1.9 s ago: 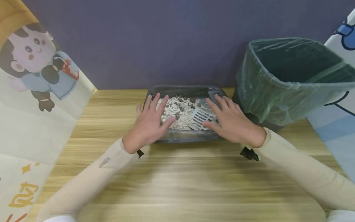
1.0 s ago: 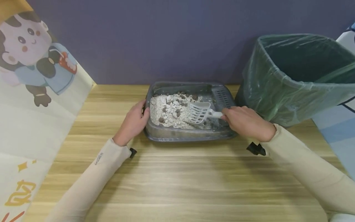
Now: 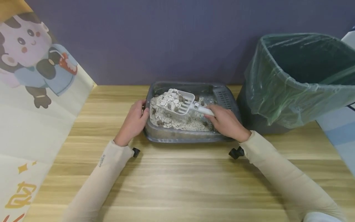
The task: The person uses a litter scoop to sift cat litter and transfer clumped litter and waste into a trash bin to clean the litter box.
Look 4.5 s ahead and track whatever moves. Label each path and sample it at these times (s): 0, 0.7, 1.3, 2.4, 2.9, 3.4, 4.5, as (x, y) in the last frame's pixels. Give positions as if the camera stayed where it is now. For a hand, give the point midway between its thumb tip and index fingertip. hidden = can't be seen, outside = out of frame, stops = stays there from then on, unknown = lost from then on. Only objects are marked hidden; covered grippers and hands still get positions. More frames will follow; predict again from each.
white slotted litter scoop: (187, 105) (188, 100) (189, 102) (188, 101) (190, 101) stops
right hand: (206, 113) (208, 110) (209, 110) (210, 110) (210, 109) stops

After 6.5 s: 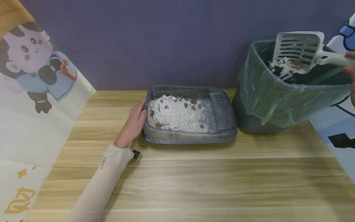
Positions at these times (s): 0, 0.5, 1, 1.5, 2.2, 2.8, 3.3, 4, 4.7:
white slotted litter scoop: hidden hidden (236, 73) (214, 109) (184, 124) (171, 118) (178, 110) (183, 99) (184, 101)

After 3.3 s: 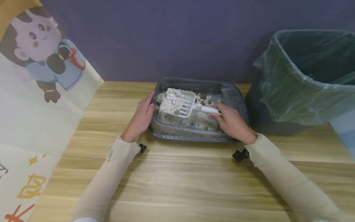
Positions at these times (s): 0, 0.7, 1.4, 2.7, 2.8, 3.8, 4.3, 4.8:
white slotted litter scoop: (187, 105) (193, 95) (194, 96) (194, 100) (193, 99) stops
right hand: (211, 111) (217, 108) stops

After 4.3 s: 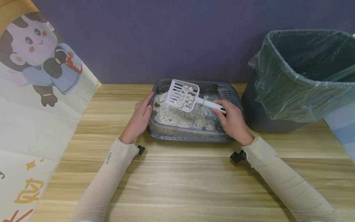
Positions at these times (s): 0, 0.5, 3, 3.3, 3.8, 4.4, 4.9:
white slotted litter scoop: (192, 99) (190, 97) hidden (215, 96) (210, 97) (189, 100) (192, 98)

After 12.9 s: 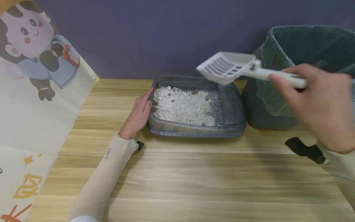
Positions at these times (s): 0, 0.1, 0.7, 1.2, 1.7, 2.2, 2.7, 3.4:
white slotted litter scoop: hidden (217, 89) (207, 95) (196, 95) (179, 95) (187, 94) (193, 97) (197, 91)

